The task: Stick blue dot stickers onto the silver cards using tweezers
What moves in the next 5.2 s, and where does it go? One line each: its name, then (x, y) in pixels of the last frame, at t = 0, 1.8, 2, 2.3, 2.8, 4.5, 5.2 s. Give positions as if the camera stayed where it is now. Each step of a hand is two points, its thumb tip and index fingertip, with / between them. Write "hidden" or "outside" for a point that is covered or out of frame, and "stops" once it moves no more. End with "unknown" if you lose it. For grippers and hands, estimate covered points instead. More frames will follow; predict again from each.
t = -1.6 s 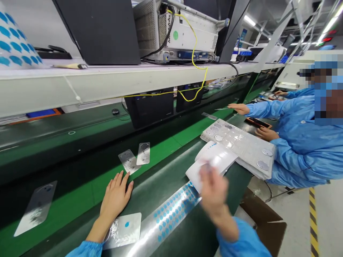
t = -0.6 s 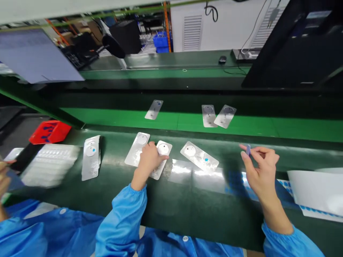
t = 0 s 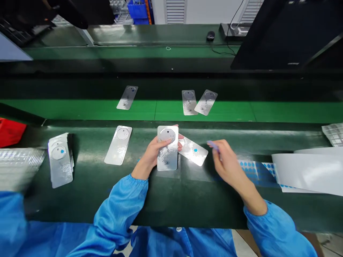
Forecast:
purple tweezers: (213, 146) hidden (170, 80) (159, 88) (167, 78) (308, 223) (236, 166)
silver card: (167, 148) (153, 149) (151, 150) (148, 147) (148, 144) hidden (193, 164)
silver card: (206, 102) hidden (173, 105) (161, 105) (168, 99) (210, 136) (210, 136)
silver card: (189, 102) (189, 102) (189, 102) (160, 106) (161, 96) (204, 127) (204, 127)
left hand: (176, 141)/(180, 129) (160, 139)/(168, 126) (160, 140)/(167, 128) (155, 136)/(161, 129) (150, 132)/(157, 119) unknown

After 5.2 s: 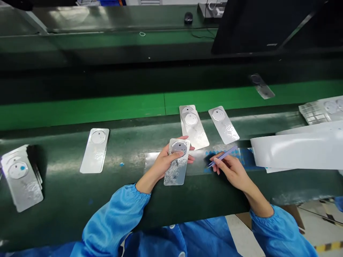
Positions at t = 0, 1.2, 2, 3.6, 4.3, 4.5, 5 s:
purple tweezers: (223, 156) (206, 137) hidden (223, 130) (226, 140) (224, 141) (230, 141)
silver card: (177, 162) (175, 165) (174, 160) (158, 89) (126, 99) stops
silver card: (195, 131) (195, 131) (195, 131) (195, 131) (195, 128) (196, 125) (176, 160)
left hand: (187, 153)/(188, 138) (192, 162)/(194, 147) (186, 154)/(186, 138) (165, 78)/(158, 72) (192, 126)/(188, 111) (196, 123)/(193, 108) (185, 150)/(187, 136)
right hand: (214, 158)/(209, 161) (195, 143)/(194, 147) unknown

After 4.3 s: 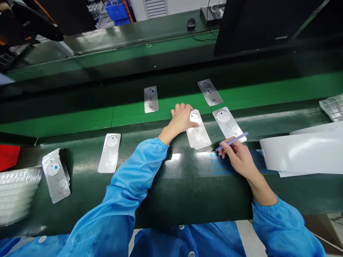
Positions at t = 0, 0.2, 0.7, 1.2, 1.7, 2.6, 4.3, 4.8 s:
purple tweezers: (231, 142) (229, 143) (234, 143) (210, 143) (210, 142) (207, 146) (217, 143) (221, 139)
silver card: (199, 130) (198, 128) (178, 162) (182, 170) (183, 169) (184, 166) hidden (146, 103)
left hand: (197, 128)/(192, 113) (200, 125)/(197, 110) (188, 153)/(190, 138) (196, 165)/(200, 151) (197, 165)/(201, 151) (192, 159)/(195, 144) unknown
right hand: (222, 144)/(220, 148) (219, 145)/(218, 148) (223, 144)/(221, 150) (200, 147)/(202, 151) (200, 146)/(202, 151) (196, 149)/(196, 145) (210, 142)/(204, 145) (214, 137)/(207, 137)

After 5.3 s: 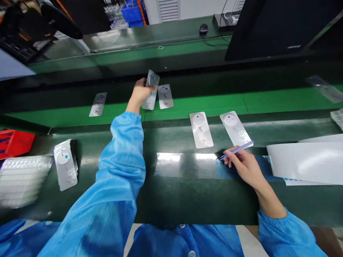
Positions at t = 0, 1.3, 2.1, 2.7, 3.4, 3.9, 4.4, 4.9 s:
purple tweezers: (236, 151) (218, 143) (208, 148) (211, 148) (217, 144) (238, 136) (236, 153) (237, 155)
silver card: (201, 130) (201, 130) (201, 130) (201, 130) (201, 130) (201, 130) (193, 126) (191, 165)
silver card: (166, 96) (190, 167) (191, 165) (192, 166) (176, 143) (172, 95) (159, 98) (159, 98)
left hand: (160, 81)/(157, 78) (204, 166)/(206, 151) (199, 158)/(199, 142) (200, 160)/(201, 144) (184, 132)/(181, 132) (181, 88)/(176, 85) (195, 115)/(190, 111) (198, 159)/(202, 144)
right hand: (225, 151)/(224, 156) (205, 145)/(207, 151) (194, 154)/(199, 157) (196, 155)/(202, 159) (212, 143)/(203, 145) (234, 131)/(222, 134) (229, 153)/(225, 159) (229, 155)/(228, 162)

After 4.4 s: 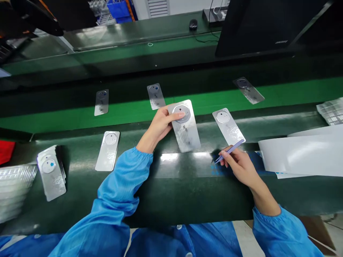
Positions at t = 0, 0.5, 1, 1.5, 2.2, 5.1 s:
purple tweezers: (229, 151) (230, 153) (210, 142) (209, 143) (199, 147) (239, 147)
silver card: (185, 126) (185, 166) (187, 171) (188, 172) (188, 166) (150, 97)
silver card: (249, 91) (249, 91) (249, 91) (249, 91) (249, 91) (183, 98)
left hand: (186, 115)/(182, 111) (191, 160)/(195, 144) (196, 167)/(199, 152) (197, 168)/(200, 152) (190, 160)/(190, 143) (185, 95)/(176, 77)
right hand: (222, 152)/(219, 157) (222, 154)/(221, 160) (199, 145)/(200, 150) (198, 145)/(201, 151) (186, 155)/(189, 156) (232, 145)/(228, 150)

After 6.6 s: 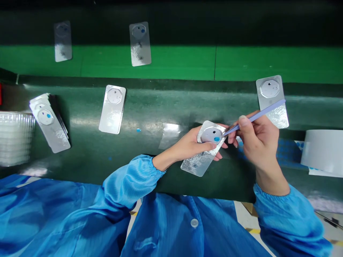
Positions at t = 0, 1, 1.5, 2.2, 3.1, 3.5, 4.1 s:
purple tweezers: (254, 118) (255, 117) (254, 117) (254, 118) (234, 124) (237, 125) (238, 129)
silver card: (204, 148) (205, 147) (205, 148) (205, 147) (209, 144) (211, 146) (196, 137)
left hand: (226, 148)/(229, 129) (225, 149)/(228, 132) (226, 149)/(229, 131) (225, 148)/(229, 131) (220, 139)/(217, 115) (220, 140)/(220, 121) (208, 123)/(209, 125)
right hand: (240, 119)/(237, 128) (240, 119)/(238, 128) (237, 119)/(236, 128) (238, 119)/(236, 127) (213, 131)/(215, 132) (216, 132)/(216, 133) (226, 130)/(218, 130)

